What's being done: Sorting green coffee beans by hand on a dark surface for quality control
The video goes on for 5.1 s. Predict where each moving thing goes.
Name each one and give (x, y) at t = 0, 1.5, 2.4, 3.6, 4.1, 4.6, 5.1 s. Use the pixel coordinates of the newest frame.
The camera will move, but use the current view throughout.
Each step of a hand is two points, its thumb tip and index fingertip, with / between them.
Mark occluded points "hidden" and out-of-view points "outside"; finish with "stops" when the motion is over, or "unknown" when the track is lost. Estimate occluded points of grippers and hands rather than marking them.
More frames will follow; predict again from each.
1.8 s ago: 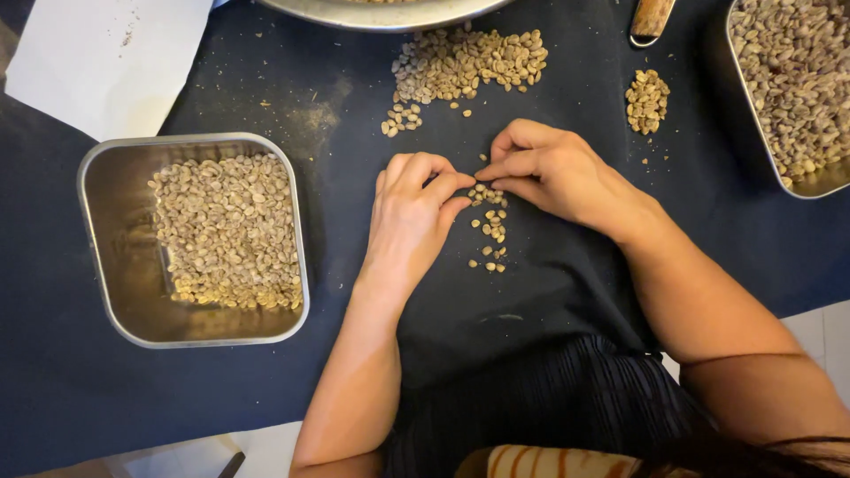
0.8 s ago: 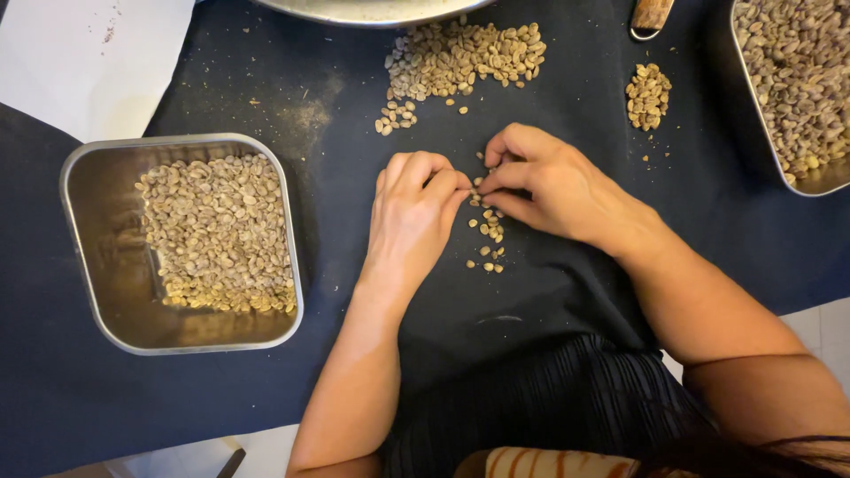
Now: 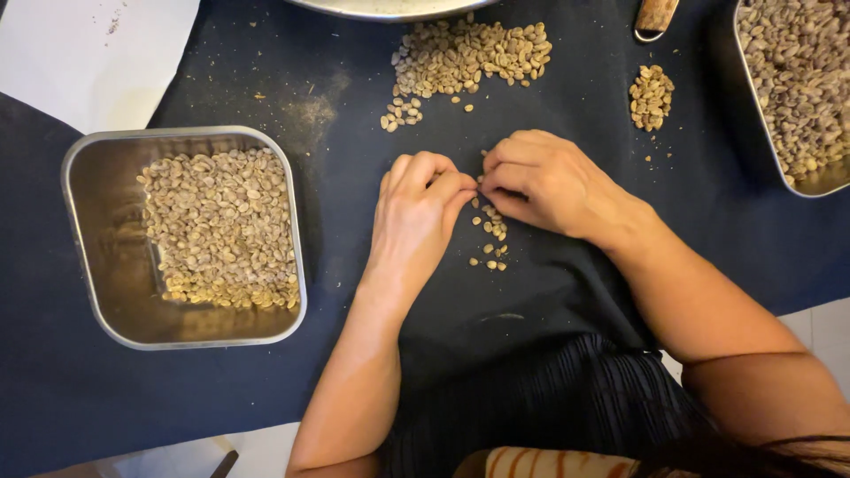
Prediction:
green coffee bean: hidden hidden (495, 174) (497, 207) hidden hidden hidden
left hand: (473, 193)/(467, 191) (466, 197)/(462, 196) (477, 187)/(478, 169) (494, 197)/(496, 200) (480, 201)/(483, 187) (483, 190)/(502, 148) (478, 192)/(481, 192)
right hand: (485, 195)/(494, 191) (469, 180)/(489, 183) (496, 176)/(497, 173) (490, 209)/(494, 206) (656, 87)/(664, 83) (553, 158)/(551, 147) (494, 194)/(498, 192)

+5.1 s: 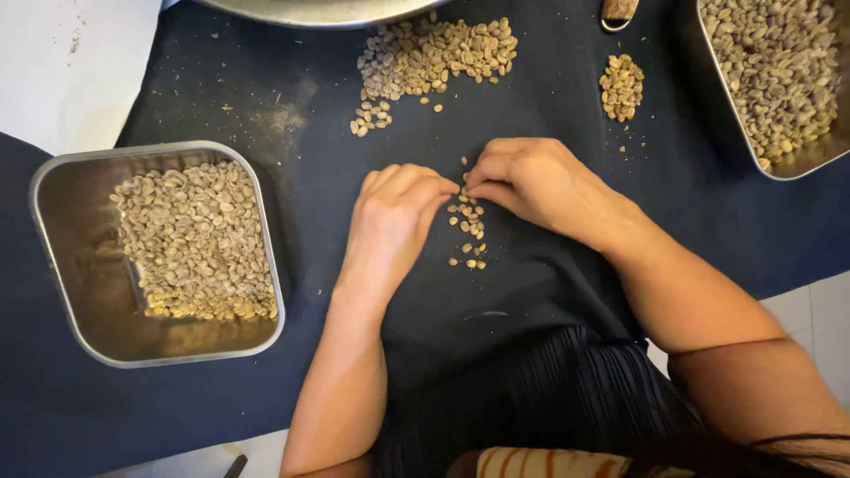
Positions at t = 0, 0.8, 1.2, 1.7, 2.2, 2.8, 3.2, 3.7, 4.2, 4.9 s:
bunch of green coffee beans: (486, 50) (486, 50) (486, 50) (466, 76) (434, 144) (436, 142) (436, 142) (433, 153) (440, 167) (435, 157)
left hand: (452, 194)/(454, 195) (434, 184)/(453, 176) (405, 169)/(425, 162) (407, 174)/(423, 153) (418, 178)/(420, 153) (427, 188)/(433, 180) (416, 184)/(421, 170) (425, 189)/(420, 170) (432, 198)/(427, 177) outside
right hand: (470, 195)/(473, 192) (484, 169)/(456, 161) (459, 223)/(434, 219) (482, 91)/(465, 50) (500, 141)/(491, 124) (476, 217)/(478, 217) (479, 168)/(473, 160) (465, 166)/(460, 155) (465, 184)/(454, 174) (455, 191)/(443, 175)

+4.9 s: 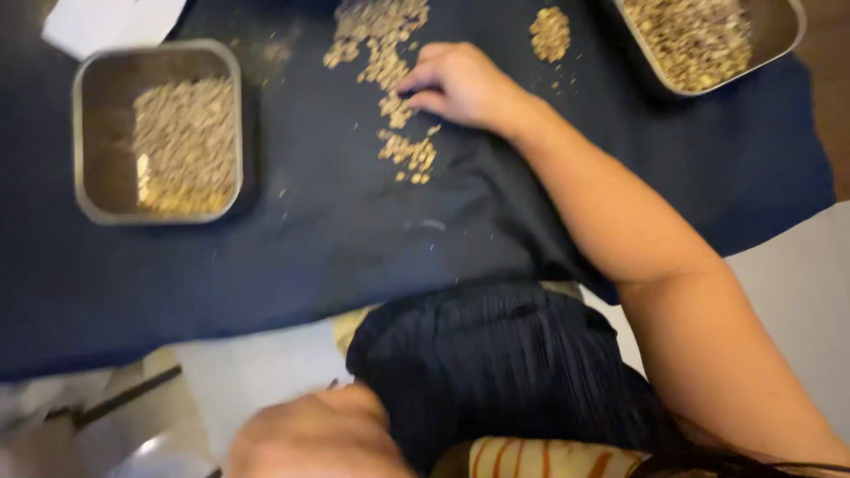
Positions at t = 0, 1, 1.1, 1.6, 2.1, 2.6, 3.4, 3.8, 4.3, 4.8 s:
left hand: (355, 370)/(355, 386) outside outside (376, 117)/(379, 99) (393, 126)/(391, 93) (384, 110)/(386, 104) (378, 112)/(388, 86) (377, 113)/(383, 93) stops
right hand: (409, 126)/(399, 110) (415, 106)/(402, 90) (416, 104)/(403, 88) (420, 94)/(407, 77) (429, 98)/(414, 84) (423, 101)/(419, 96) (410, 106)/(399, 95) (412, 112)/(407, 107) (417, 125)/(413, 115) (401, 135)/(404, 125)

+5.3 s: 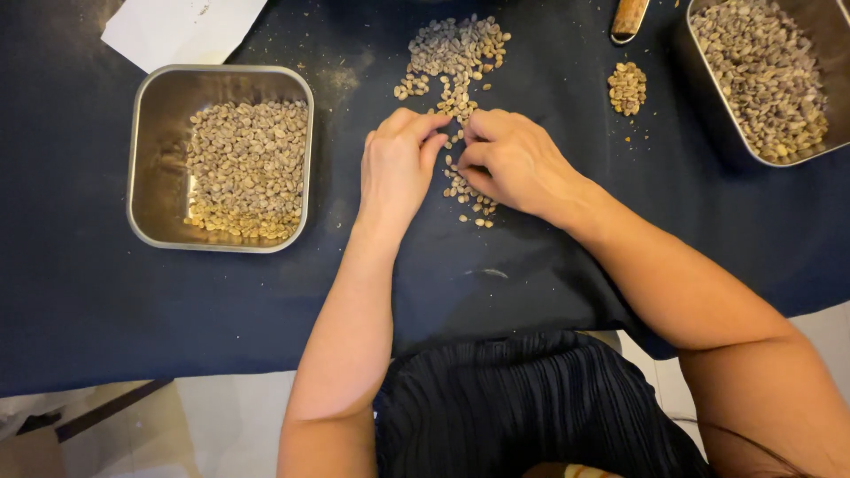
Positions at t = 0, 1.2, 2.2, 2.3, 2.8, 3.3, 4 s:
left hand: (444, 139)/(448, 121) (478, 142)/(479, 140) (457, 126)/(461, 123) (437, 127)/(445, 118) (444, 148)/(448, 126) (450, 146)/(447, 143) (445, 136)/(450, 131)
right hand: (467, 173)/(469, 167) (485, 143)/(482, 143) (574, 92)/(558, 90) (636, 74)/(630, 70) (516, 131)/(509, 118) (503, 150)/(499, 139) (497, 130)/(491, 119)

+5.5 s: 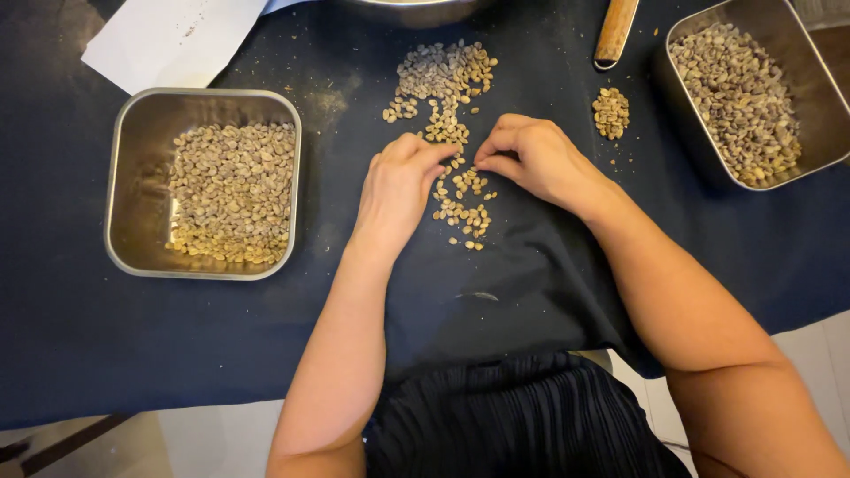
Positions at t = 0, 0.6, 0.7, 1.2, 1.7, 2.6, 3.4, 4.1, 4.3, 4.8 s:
left hand: (443, 166)/(455, 154) (445, 174)/(447, 171) (439, 170)/(450, 159) (452, 173)/(452, 168) (453, 171)/(455, 166) (432, 158)/(434, 140) (428, 158)/(432, 149) (441, 164)/(437, 146) (440, 161)/(439, 158) (436, 149)/(437, 147)
right hand: (478, 169)/(478, 162) (484, 168)/(470, 160) (486, 164)/(473, 154) (487, 171)/(477, 159) (481, 173)/(476, 167) (470, 153)/(464, 144) (472, 161)/(471, 156) (467, 151)/(458, 141) (472, 154)/(469, 149) (474, 142)/(472, 140)

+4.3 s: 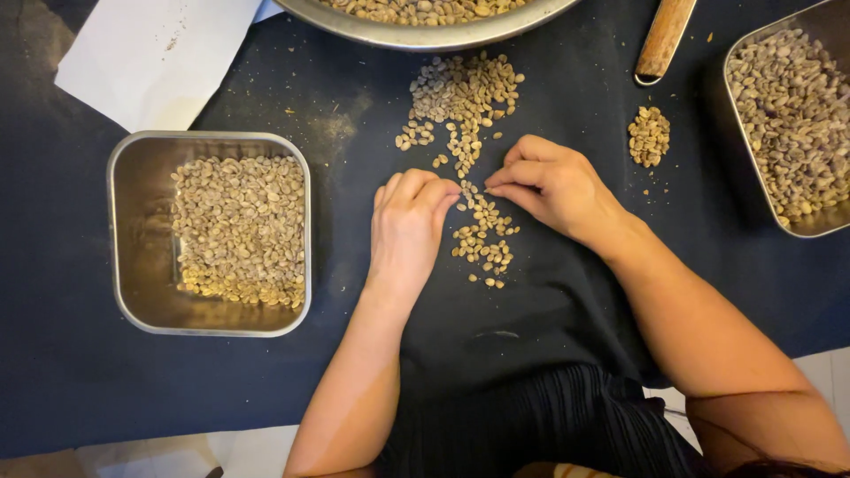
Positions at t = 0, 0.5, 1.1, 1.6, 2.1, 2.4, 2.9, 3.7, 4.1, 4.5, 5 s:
left hand: (459, 198)/(457, 194) (454, 189)/(456, 187) (461, 193)/(468, 181) (464, 197)/(461, 189) (458, 197)/(459, 185) (459, 193)/(458, 186) (454, 193)/(458, 189) (459, 213)/(458, 201) (456, 200)/(459, 200) (472, 213)/(469, 209) (467, 197)/(468, 197)
right hand: (493, 188)/(490, 183) (495, 175)/(493, 173) (499, 174)/(492, 164) (492, 179)/(484, 162) (585, 145)/(598, 137) (622, 124)/(631, 107) (482, 177)/(484, 175) (480, 196)/(480, 192) (487, 193)/(486, 187) (521, 175)/(518, 165) (499, 208)/(493, 202)

